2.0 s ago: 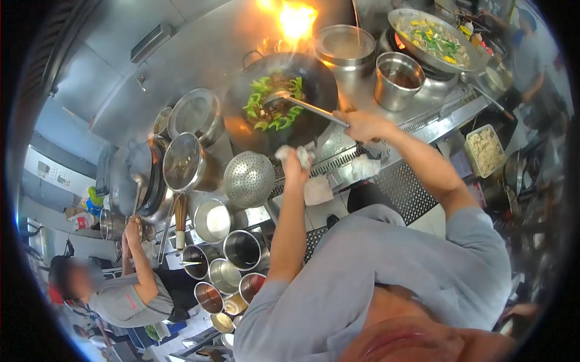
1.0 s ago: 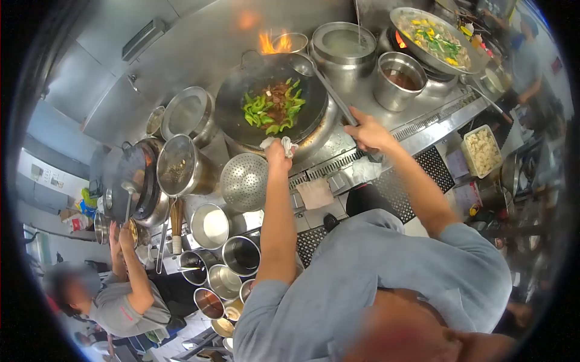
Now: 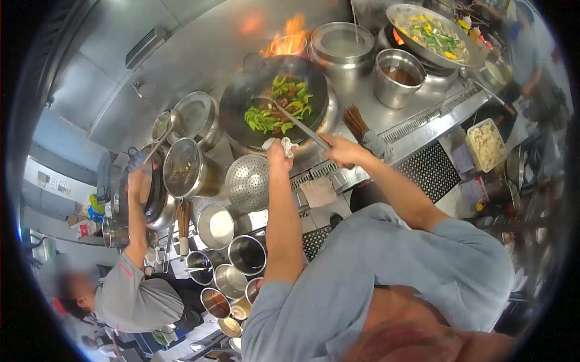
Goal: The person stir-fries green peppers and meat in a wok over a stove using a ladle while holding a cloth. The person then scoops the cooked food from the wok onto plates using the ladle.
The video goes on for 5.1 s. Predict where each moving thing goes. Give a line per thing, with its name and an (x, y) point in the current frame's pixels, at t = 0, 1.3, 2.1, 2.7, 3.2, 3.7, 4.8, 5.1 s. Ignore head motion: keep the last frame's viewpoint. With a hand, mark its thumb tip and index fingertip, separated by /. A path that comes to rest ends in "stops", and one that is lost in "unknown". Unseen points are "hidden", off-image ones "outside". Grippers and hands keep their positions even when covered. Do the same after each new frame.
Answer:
long steel ladle: (297, 123) (385, 125) (396, 134) stops
white cloth: (281, 146) (336, 185) (358, 232) (369, 243) (415, 202) (412, 195) (377, 227) (376, 240)
left hand: (278, 139)/(281, 138) (323, 176)/(338, 169) (361, 236)/(355, 225) (370, 243)/(364, 239) (422, 203)/(413, 202) (422, 195)/(411, 193) (384, 225)/(375, 219) (383, 238)/(375, 236)
right hand: (327, 155)/(319, 134) (409, 161)/(407, 140) (417, 206)/(418, 200) (451, 195)/(450, 196) (470, 115)/(467, 120) (470, 159)/(469, 165) (454, 246)/(453, 250) (463, 226)/(465, 226)

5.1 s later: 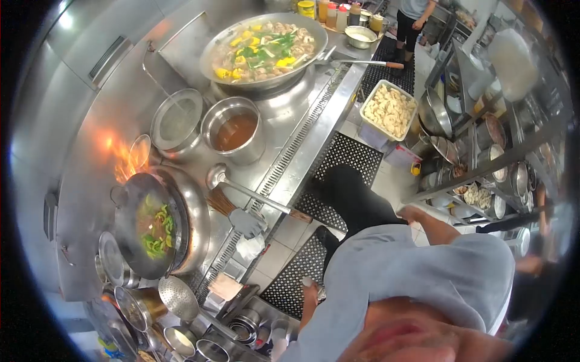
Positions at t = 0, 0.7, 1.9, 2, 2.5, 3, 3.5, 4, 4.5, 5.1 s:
long steel ladle: (257, 196) (248, 209) (168, 243) (161, 235) (160, 294) (197, 344) (199, 348) stops
white cloth: (311, 286) (313, 300) (287, 337) (284, 341) outside (193, 357) stops
left hand: (316, 283)/(310, 281) (318, 296)/(309, 297) (279, 334)/(283, 331) (276, 340)/(280, 335) outside (197, 357)/(193, 356) stops
right hand: (399, 220)/(402, 217) (277, 237)/(272, 220) (189, 255)/(177, 244) (185, 249)/(174, 237) (191, 312)/(184, 304) (217, 345)/(210, 338) (216, 350)/(210, 343) (213, 351)/(208, 345) (214, 348)/(208, 342) (216, 353)/(211, 347)

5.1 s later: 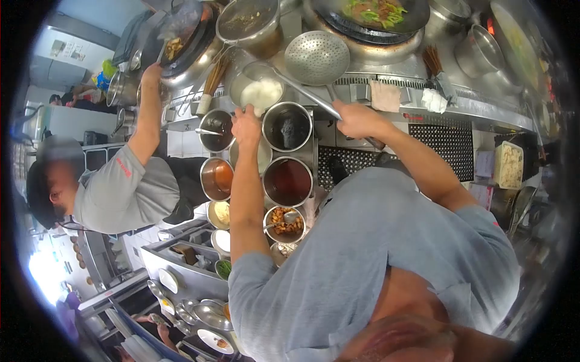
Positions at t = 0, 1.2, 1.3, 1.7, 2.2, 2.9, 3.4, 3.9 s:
black wok: (373, 13) (373, 13) (373, 13) (373, 13) (373, 13) (373, 13) (377, 1) (384, 4)
long steel ladle: (313, 97) (311, 100) (311, 99) (310, 96) (320, 86) (433, 18) (437, 37) (427, 32)
white cloth: (250, 111) (253, 104) (254, 105) (253, 109) (288, 128) (381, 84) (376, 33) (375, 39)
left hand: (254, 119)/(251, 110) (260, 117)/(254, 110) (259, 117)/(253, 111) (257, 116)/(251, 111) (299, 124)/(283, 115) (368, 72)/(376, 72) (378, 23)/(383, 26) (374, 28)/(380, 31)
right hand: (344, 123)/(340, 113) (331, 125)/(329, 122) (335, 127)/(332, 123) (339, 128)/(330, 120) (346, 118)/(337, 111) (447, 46)/(436, 37) (446, 64)/(436, 53) (441, 62)/(429, 53)

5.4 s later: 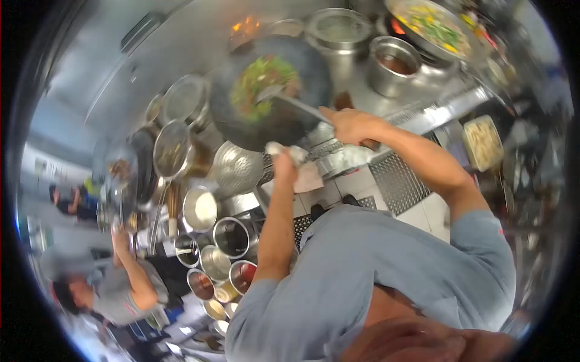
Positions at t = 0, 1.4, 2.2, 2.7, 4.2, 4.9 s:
long steel ladle: (313, 111) (302, 95) (259, 140) (222, 207) (287, 85) (295, 110)
white cloth: (286, 152) (285, 162) (302, 215) (281, 266) (273, 148) (279, 139)
left hand: (293, 155)/(287, 147) (283, 149)/(280, 145) (299, 212)/(305, 206) (280, 263)/(282, 254) (256, 142)/(271, 139) (276, 131)/(278, 129)
right hand: (343, 134)/(325, 111) (331, 118)/(320, 97) (298, 169)/(286, 157) (245, 211)/(238, 207) (299, 102)/(297, 100) (336, 126)/(321, 111)

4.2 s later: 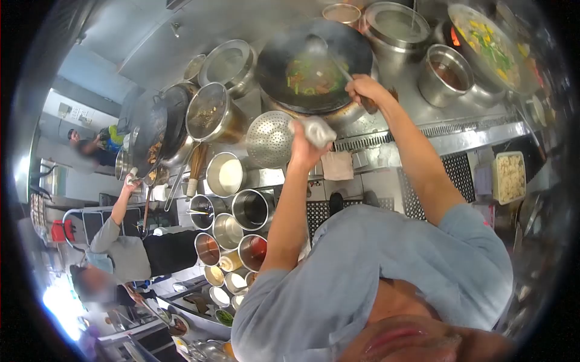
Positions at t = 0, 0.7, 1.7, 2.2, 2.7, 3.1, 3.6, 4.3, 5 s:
black wok: (314, 66) (315, 75) (321, 69) (318, 83) (314, 72) stops
long steel ladle: (342, 71) (349, 98) (374, 100) (360, 107) (356, 91) (369, 78) (294, 126) (254, 181) (261, 152)
white cloth: (315, 131) (323, 123) (323, 124) (322, 126) (314, 116) (331, 171) (338, 232) (279, 246) (306, 173)
left hand: (300, 121)/(315, 122) (321, 115)/(323, 113) (325, 119)/(329, 119) (311, 114)/(321, 115) (313, 112)/(314, 110) (320, 161)/(335, 161) (337, 225)/(343, 226) (277, 236)/(278, 229) (290, 168)/(300, 158)
right hand: (352, 91)/(349, 88) (387, 126)/(375, 106) (399, 129)/(388, 119) (390, 128)/(382, 108) (383, 137)/(380, 113) (386, 118)/(381, 106) (340, 153)/(326, 148) (274, 190)/(271, 189) (291, 154)/(280, 161)

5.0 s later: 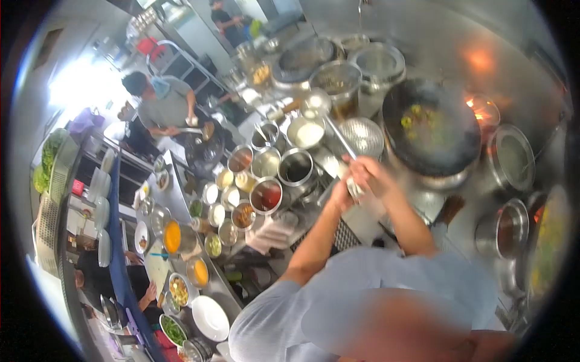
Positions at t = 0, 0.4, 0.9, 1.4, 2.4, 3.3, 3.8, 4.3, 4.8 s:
black wok: (432, 127) (432, 127) (432, 126) (428, 137) (423, 145) (431, 124) (430, 135) (432, 127) (429, 131)
long steel ladle: (342, 140) (440, 150) (441, 170) (444, 179) (449, 170) (455, 192) (447, 164) (433, 186) (440, 177)
white cloth: (353, 184) (379, 181) (401, 150) (398, 176) (389, 195) (404, 150) (397, 178) (409, 153) (403, 159)
left hand: (348, 170)/(360, 171) (376, 162)/(390, 169) (403, 146)/(406, 149) (405, 166)/(409, 168) (397, 187)/(399, 183) (409, 149)/(411, 150) (399, 176)/(402, 177) (414, 152)/(416, 152) (408, 160)/(409, 159)
right hand: (357, 161)/(347, 158) (441, 184)/(438, 177) (443, 198)/(445, 191) (445, 214)/(448, 195) (445, 200)/(454, 187) (448, 222)/(458, 203) (447, 191)/(452, 179) (440, 228)/(446, 207) (448, 212)/(450, 194)

